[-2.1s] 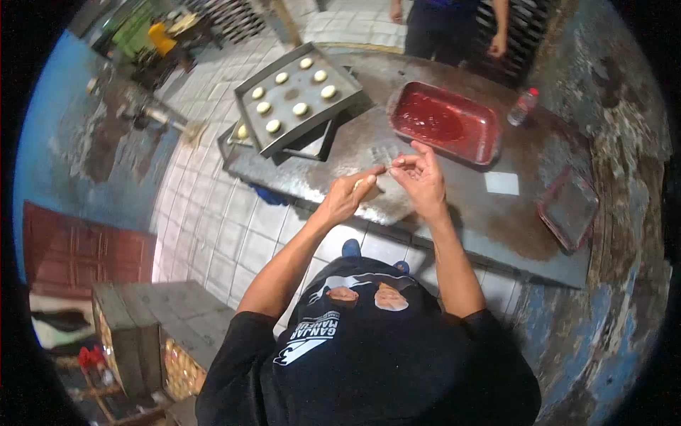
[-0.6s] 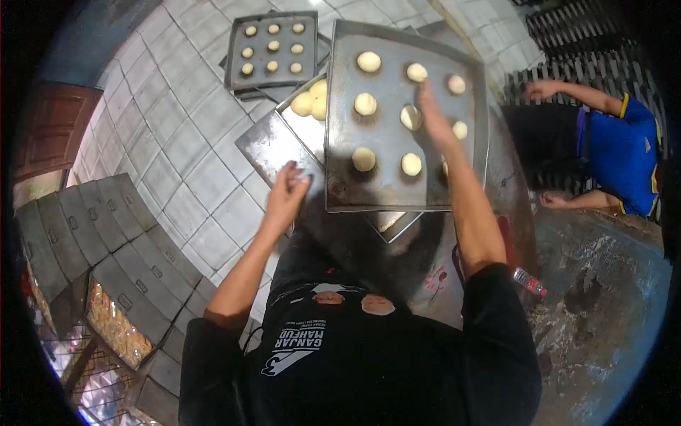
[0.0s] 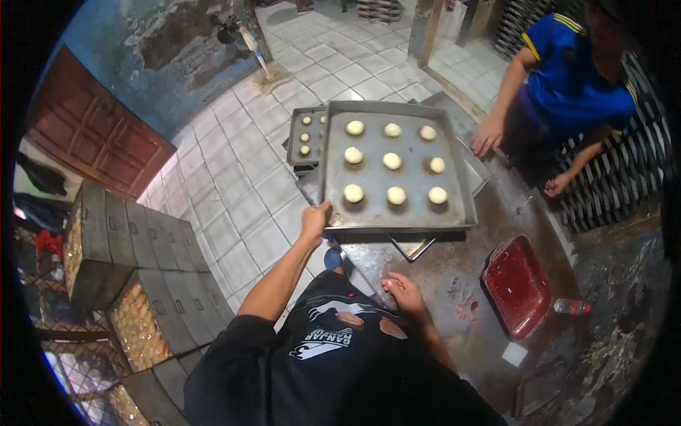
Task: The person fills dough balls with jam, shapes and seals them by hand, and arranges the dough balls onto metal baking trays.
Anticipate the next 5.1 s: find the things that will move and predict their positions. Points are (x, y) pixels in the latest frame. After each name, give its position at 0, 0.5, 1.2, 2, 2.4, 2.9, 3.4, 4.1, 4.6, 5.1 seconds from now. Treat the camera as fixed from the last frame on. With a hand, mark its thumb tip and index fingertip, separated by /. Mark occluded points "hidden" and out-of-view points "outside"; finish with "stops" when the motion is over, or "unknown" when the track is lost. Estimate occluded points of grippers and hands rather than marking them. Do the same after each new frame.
square metal baking tray: (395, 166) (269, 109) (310, 125) (318, 127) stops
pale yellow dough ball: (392, 161) (265, 106) (314, 127) (322, 131) stops
pale yellow dough ball: hidden (435, 176) (435, 176) (435, 176) (431, 176) (380, 277) (398, 339) (428, 344) (478, 305) (484, 297)
small metal spoon: hidden hidden hidden hidden hidden hidden (462, 371) (479, 333) (517, 309) (516, 309)
left hand: (328, 201)/(331, 212) (237, 153)/(242, 159) (307, 155)/(307, 163) (265, 167)/(267, 171) (278, 208)/(282, 208) (380, 261)/(384, 271) (398, 321)/(404, 312) (441, 361)/(444, 342) (488, 320)/(492, 302) (494, 306)/(495, 293)
right hand: (387, 282)/(385, 274) (301, 192)/(302, 178) (296, 178)/(304, 166) (364, 157)/(364, 157) (431, 175)/(439, 172) (379, 282)/(394, 277) (412, 346)/(417, 338) (468, 336)/(469, 332) (517, 315)/(515, 314) (519, 317)/(514, 316)

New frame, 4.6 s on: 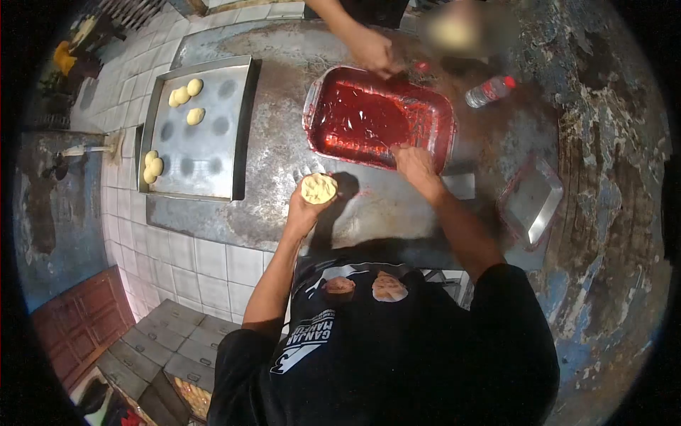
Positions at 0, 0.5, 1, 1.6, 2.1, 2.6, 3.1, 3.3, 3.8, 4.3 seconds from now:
pale yellow dough ball: (318, 189) (327, 171) (325, 183) (345, 216) (330, 271) (266, 270) (189, 218) (184, 166) stops
pale yellow dough ball: (156, 166) (156, 166) (156, 166) (156, 166) (156, 166) (156, 166) (156, 166) (156, 166) (156, 166) (192, 217)
small metal spoon: (389, 148) (371, 155) (363, 207) hidden hidden (370, 196) stops
left hand: (335, 199)/(324, 176) (339, 174)/(328, 159) (328, 189)/(323, 177) (357, 229)/(356, 222) (352, 291)/(353, 263) (276, 281)/(284, 270) (160, 217)/(175, 203) (160, 222)/(161, 212) (166, 254)/(164, 247) (164, 222)/(171, 214)
right hand: (397, 154)/(398, 153) (382, 162)/(378, 164) (371, 221)/(370, 209) (355, 229)/(359, 209) (355, 285)/(353, 253) (264, 299)/(255, 269) (169, 212)/(175, 216) (172, 177)/(176, 166) (152, 163)/(159, 153) (165, 227)/(164, 216)

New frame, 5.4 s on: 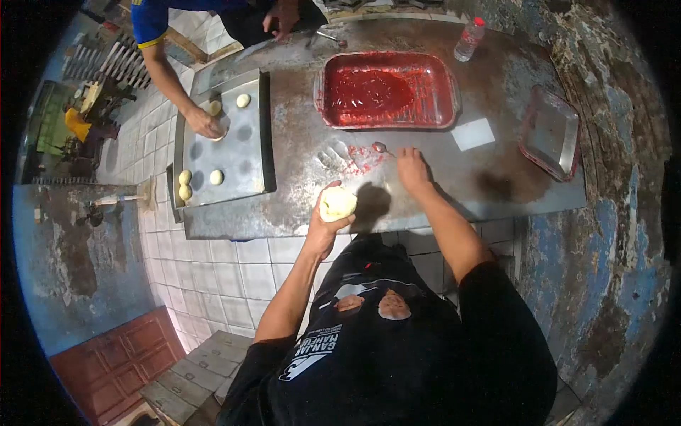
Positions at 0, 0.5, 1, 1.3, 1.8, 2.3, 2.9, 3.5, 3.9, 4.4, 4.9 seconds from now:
pale yellow dough ball: (337, 203) (325, 142) (324, 139) (353, 137) (375, 189) (377, 219) (325, 254) (255, 209) (248, 189) (241, 168) (241, 168)
small metal spoon: (390, 153) (416, 113) (385, 125) (368, 148) (392, 160) stops
left hand: (354, 219)/(341, 186) (334, 140)/(322, 119) (327, 132)/(319, 119) (342, 130)/(334, 121) (392, 198)/(377, 176) (399, 235)/(395, 216) (346, 277)/(324, 238) (211, 206)/(231, 194) (191, 232)/(191, 228) (176, 220)/(170, 216) (177, 192)/(174, 189)
right hand: (402, 160)/(402, 153) (411, 117)/(412, 113) (382, 116)/(384, 124) (358, 157)/(357, 149) (381, 207)/(377, 176) (398, 233)/(408, 203) (332, 267)/(315, 249) (222, 203)/(224, 212) (230, 179)/(226, 165) (192, 154)/(203, 156) (176, 170)/(180, 166)

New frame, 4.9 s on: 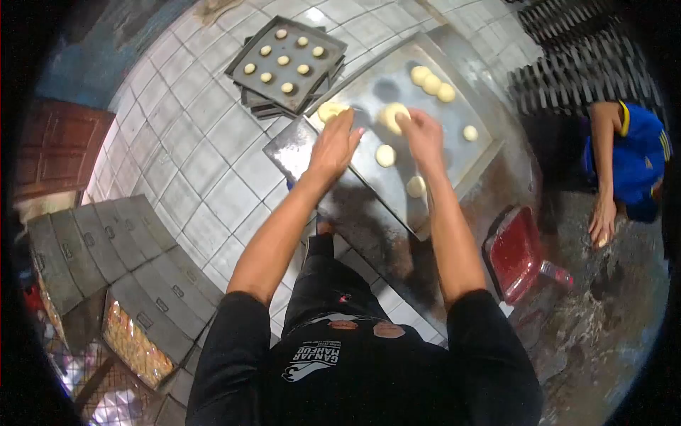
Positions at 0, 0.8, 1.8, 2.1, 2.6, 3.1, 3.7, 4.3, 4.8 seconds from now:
pale yellow dough ball: (395, 117) (429, 326) (491, 260) (492, 259) (482, 281) (473, 330) (470, 346) (469, 359) (456, 353)
small metal spoon: (473, 291) (473, 291) (497, 273) (501, 273) (478, 306) stops
left hand: (365, 137)/(351, 114) (427, 329)/(429, 318) (500, 273)/(504, 264) (503, 271)/(507, 260) (489, 300)/(497, 288) (481, 356)/(487, 344) (479, 378)/(488, 368) (482, 395)/(494, 383) (472, 386)/(484, 365)
right hand: (398, 118)/(399, 116) (445, 343)/(449, 337) (508, 279)/(507, 280) (515, 288)/(510, 289) (483, 323)/(490, 317) (488, 360)/(502, 352) (485, 370)/(497, 356) (483, 386)/(498, 371) (476, 386)/(488, 372)

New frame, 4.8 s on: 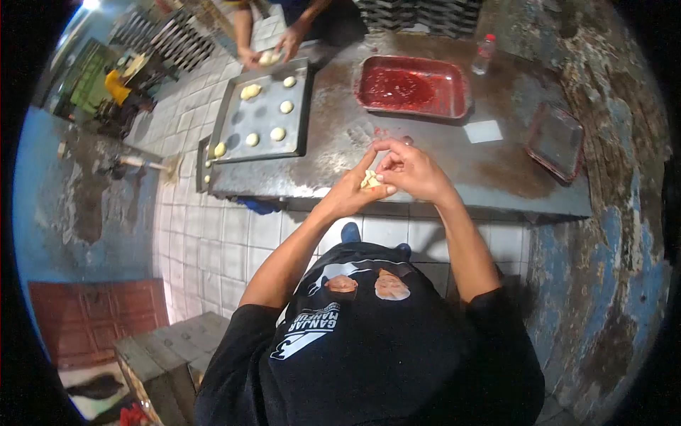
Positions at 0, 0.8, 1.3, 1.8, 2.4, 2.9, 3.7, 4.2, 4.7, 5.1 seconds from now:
pale yellow dough ball: (371, 180) (280, 153) (268, 130) (259, 112) stops
pale yellow dough ball: (219, 149) (219, 149) (219, 149) (219, 150) (276, 155) (366, 191) (355, 126) (350, 120) (369, 106) (386, 142)
small metal spoon: (409, 142) (409, 142) (409, 142) (409, 142) (409, 142) (409, 142) (409, 116) (405, 107) (377, 115) (405, 145)
left hand: (387, 178)/(380, 150) (239, 134)/(252, 131) (217, 180)/(218, 175) (208, 178)/(210, 175) (254, 143)/(266, 146) (368, 200)/(368, 192) (362, 123)/(358, 110) (355, 114)/(352, 105) (368, 100)/(359, 96) (394, 150)/(387, 129)
right hand: (383, 172)/(377, 146) (245, 134)/(243, 142) (247, 121)/(243, 111) (212, 142)/(218, 140) (265, 156)/(271, 152) (366, 186)/(367, 178) (415, 124)/(414, 123) (402, 97)/(403, 99) (378, 118)/(376, 110) (405, 142)/(408, 131)

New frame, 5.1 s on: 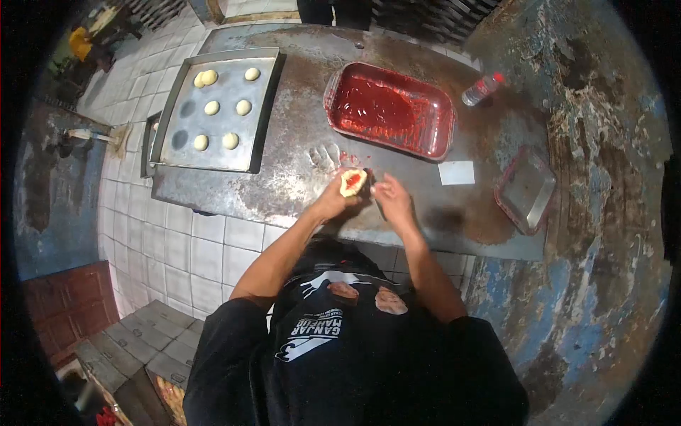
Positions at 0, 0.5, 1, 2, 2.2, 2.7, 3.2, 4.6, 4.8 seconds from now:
pale yellow dough ball: (353, 182) (372, 234) (357, 240) (290, 247) (292, 240) (298, 235) (291, 244) (214, 195) (173, 176)
left hand: (363, 200)/(359, 171) (392, 243)/(386, 226) (363, 235)/(362, 233) (306, 247)/(313, 221) (307, 240)/(315, 217) (312, 229)/(320, 216) (320, 242)/(323, 192) (195, 178)/(205, 170) (155, 171)/(181, 162)
right hand: (376, 190)/(381, 174) (389, 241)/(397, 211) (367, 234)/(388, 215) (301, 243)/(310, 213) (311, 228)/(329, 194) (326, 220)/(322, 187) (317, 242)/(303, 215) (213, 167)/(208, 173) (170, 176)/(176, 165)

